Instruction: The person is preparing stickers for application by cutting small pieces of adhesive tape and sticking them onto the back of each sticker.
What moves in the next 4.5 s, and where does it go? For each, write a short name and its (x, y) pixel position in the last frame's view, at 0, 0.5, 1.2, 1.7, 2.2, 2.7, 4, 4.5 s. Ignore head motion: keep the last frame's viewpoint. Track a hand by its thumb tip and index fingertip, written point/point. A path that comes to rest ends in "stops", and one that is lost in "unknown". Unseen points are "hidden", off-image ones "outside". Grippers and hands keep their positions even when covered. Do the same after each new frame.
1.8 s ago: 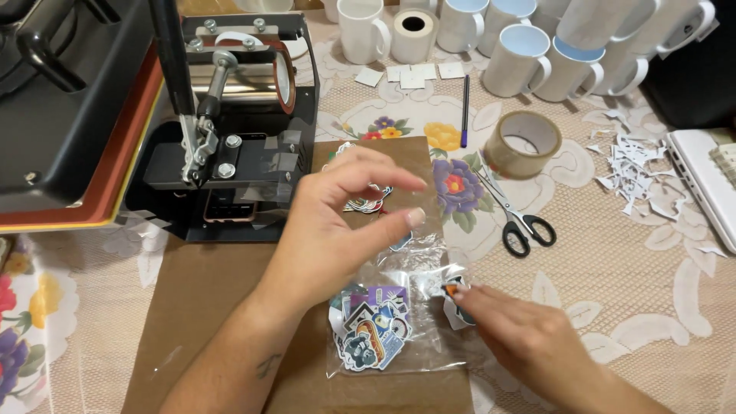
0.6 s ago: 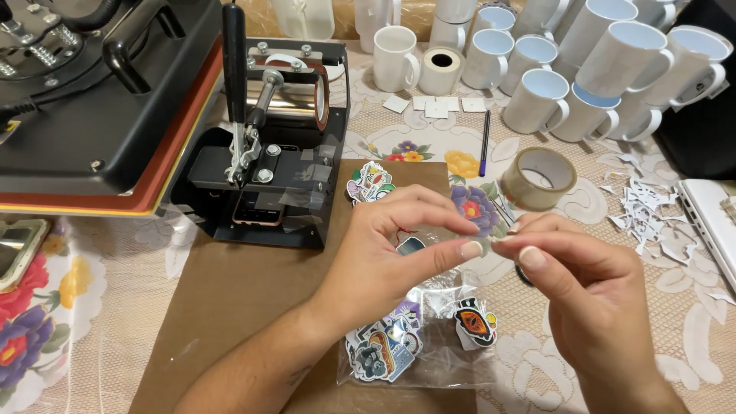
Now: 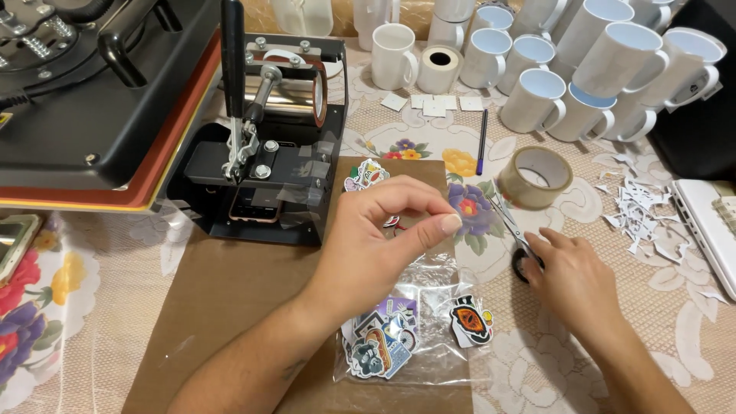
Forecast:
black-handled scissors: (519, 239) (514, 228) (511, 304) (511, 303) (503, 275) (492, 278) (510, 224) (510, 224)
dark teal rounded sticker: (419, 243) (419, 243) (419, 243) (419, 243) (419, 243) (419, 243) (394, 244) (447, 205)
small clear tape piece: (462, 220) (471, 230) (498, 242) (499, 238) (467, 229) (456, 237) (446, 229) (445, 227)
small clear tape piece: hidden hidden hidden hidden (459, 145) (456, 148) (424, 122) (422, 125)
left hand: (456, 223)/(454, 220) (463, 234)/(460, 230) (482, 245)/(486, 240) (483, 245)/(486, 238) (465, 227)/(452, 151) (455, 231)/(447, 157) (435, 230)/(412, 127) (444, 234)/(416, 136)
right hand: (523, 261)/(527, 234) (511, 263)/(516, 231) (468, 345)/(482, 322) (464, 339)/(484, 323) (508, 279)/(514, 277) (510, 283)/(506, 273) (432, 246)/(435, 243) (463, 224)/(479, 182)

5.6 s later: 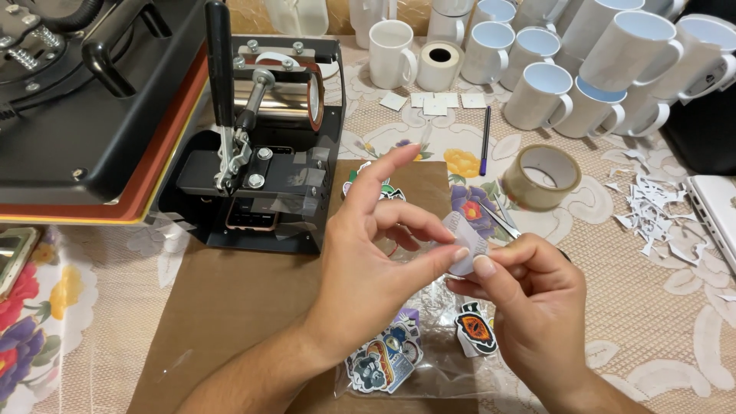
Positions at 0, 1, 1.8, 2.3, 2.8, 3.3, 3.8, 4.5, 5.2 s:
dark teal rounded sticker: (463, 243) (488, 322) (483, 336) stops
burger sticker: (381, 217) (381, 217) (381, 217) (381, 217) (383, 216) (383, 215) (471, 250) (491, 269) (492, 273)
small clear tape piece: (425, 137) (448, 197) (490, 263) (510, 253) (465, 218) (492, 256) (493, 258) (495, 271) hidden
left hand: (464, 250)/(418, 148) (436, 235)/(439, 203) (451, 276)/(479, 265) (415, 208)/(421, 173) (375, 232)/(378, 222) (385, 209)/(379, 222) (456, 254)/(475, 240) (476, 286)/(496, 261) (474, 290)/(487, 262)
right hand: (481, 266)/(490, 270) (507, 359)/(510, 349) (502, 278)/(498, 261) (521, 268)/(513, 260) (471, 231)/(463, 219) (512, 260)/(488, 263) (500, 270)/(500, 265) (495, 277)/(501, 280) (506, 269)/(505, 268)

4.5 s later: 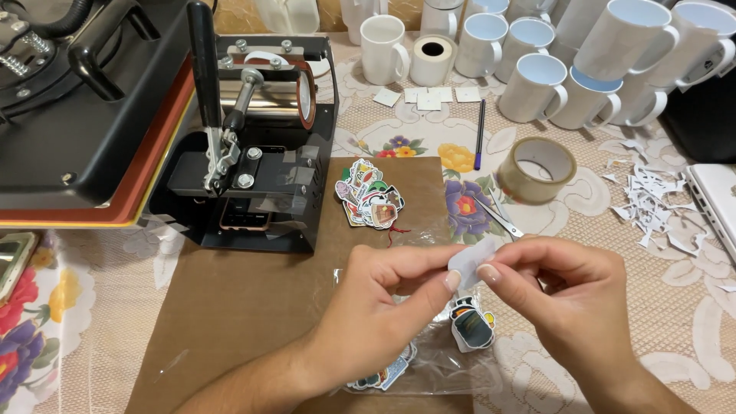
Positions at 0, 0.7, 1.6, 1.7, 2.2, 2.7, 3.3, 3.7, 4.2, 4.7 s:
black-handled scissors: (507, 224) (507, 224) (507, 224) (507, 224) (507, 224) (507, 224) (511, 242) (525, 246) (516, 295) (499, 274)
burger sticker: (475, 261) (476, 265) (479, 343) (473, 327) stops
clear tape strip: hidden hidden hidden hidden (282, 226) (291, 224) (379, 261) (478, 214) (511, 183) (512, 185)
left hand: (459, 278)/(481, 253) (459, 283)/(473, 254) (478, 343)/(485, 338) (463, 360)/(468, 356) (274, 237)/(273, 223) (285, 231)/(282, 228) (379, 269)/(356, 277) (469, 223)/(444, 225) (500, 196)/(475, 212) (502, 192)/(480, 202)
right hand: (483, 270)/(489, 272) (492, 262)/(492, 261) (482, 352)/(495, 341) (479, 354)/(481, 342) (546, 268)/(547, 268) (540, 277)/(548, 250) (528, 262)/(527, 231) (538, 270)/(535, 256) (483, 336)/(494, 293) (471, 307)/(491, 278)

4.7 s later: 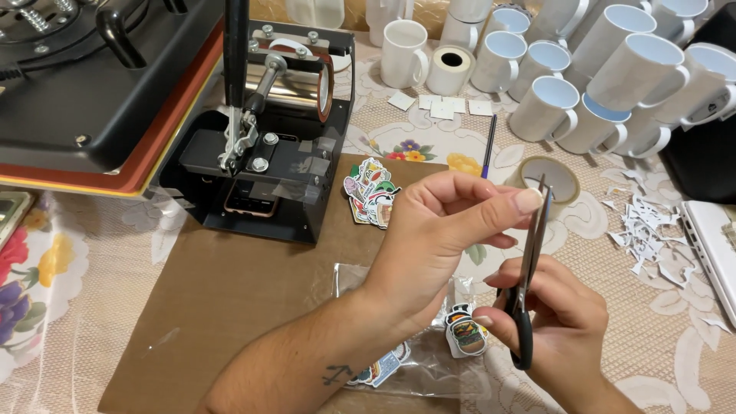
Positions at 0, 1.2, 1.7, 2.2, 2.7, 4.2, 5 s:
black-handled scissors: (526, 279) (699, 216) (543, 291) (548, 276) (546, 275) (588, 256) (607, 259)
clear tape strip: (538, 197) (532, 214) (528, 204) (533, 204) (531, 204) (502, 190) (534, 254)
small clear tape piece: hidden hidden hidden hidden hidden (488, 70) (567, 139)
left hand: (528, 203)/(503, 210) (525, 217)/(518, 213) (521, 207)/(525, 200) (518, 205)/(516, 205) (516, 201)/(517, 204) (493, 193)/(472, 80) (520, 250)/(558, 158)
right hand: (474, 314)/(497, 287) (578, 220)/(620, 227) (471, 309)/(498, 298) (474, 303)/(502, 299) (475, 297)/(502, 296) (524, 253)/(541, 253) (538, 253)/(541, 255)

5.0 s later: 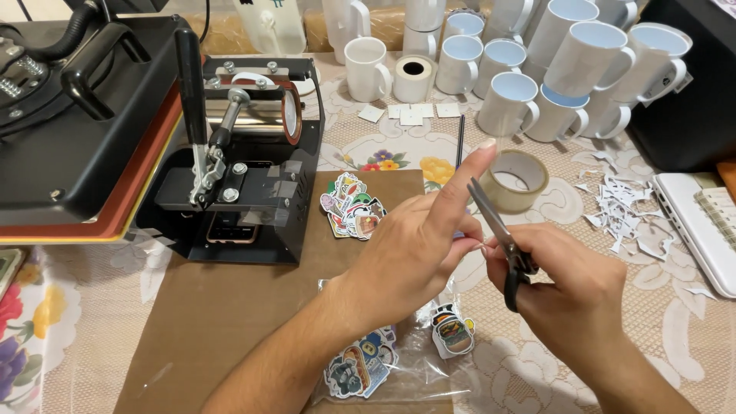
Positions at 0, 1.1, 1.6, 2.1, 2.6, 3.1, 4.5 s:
black-handled scissors: (507, 244) (568, 220) (532, 224) (442, 278) (447, 273) (494, 242) hidden
clear tape strip: (485, 245) (511, 237) (472, 208) (451, 206) (455, 205) (440, 195) (366, 226)
small clear tape piece: (495, 133) (456, 127) (413, 106) (380, 85) (385, 87) (368, 79) (298, 114)
left hand: (474, 243)/(485, 153) (501, 244)/(486, 183) (465, 216)/(410, 118) (445, 210)/(381, 100) (447, 208)/(385, 103) (434, 203)/(372, 94) (363, 230)/(293, 128)
right hand: (492, 244)/(494, 245) (527, 244)/(556, 248) (504, 259)/(514, 252) (431, 316)/(456, 305) (434, 313)/(459, 307) (487, 280)/(500, 225) (435, 246)/(438, 240)

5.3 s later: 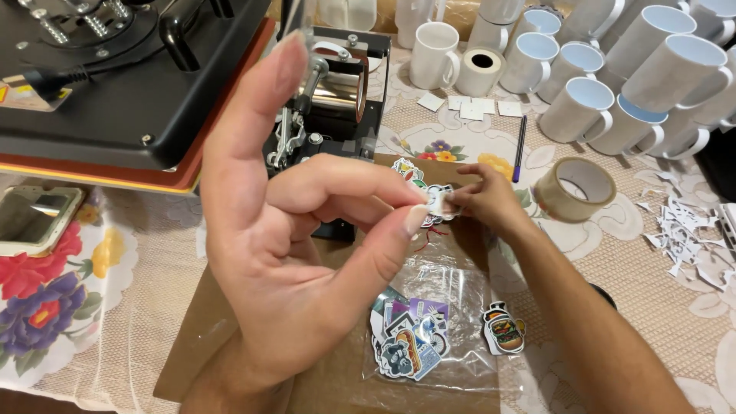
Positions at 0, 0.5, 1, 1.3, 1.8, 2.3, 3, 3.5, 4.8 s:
black and white cartoon sticker: (438, 201) (452, 206) (466, 197) (480, 201) (488, 195) (514, 234) (527, 228) (535, 243) (507, 244)
blue and black cartoon sticker: hidden hidden (453, 195) (474, 207) stops
clear tape strip: (428, 206) (439, 211) (437, 202) (444, 205) (455, 204) (507, 223) (519, 228) hidden hidden
small clear tape piece: (299, 18) (327, 27) (323, 24) (332, 27) (351, 33) (475, 140) (461, 120) (476, 130) (454, 131)
left hand: (417, 217)/(270, 67) (427, 217)/(291, 73) (427, 208)/(290, 65) (432, 209)/(297, 70) (442, 209)/(318, 73) (506, 218)/(470, 153) (513, 226)/(447, 137) (528, 250)/(536, 227) (518, 239)/(444, 148)
right hand: (450, 195)/(457, 175) (448, 215)/(475, 170) (461, 200)/(478, 174) (481, 202)/(483, 174) (487, 196)/(497, 168) (522, 242)/(561, 259) (538, 266)/(538, 261) (543, 261)/(543, 255) (533, 248)/(523, 253)

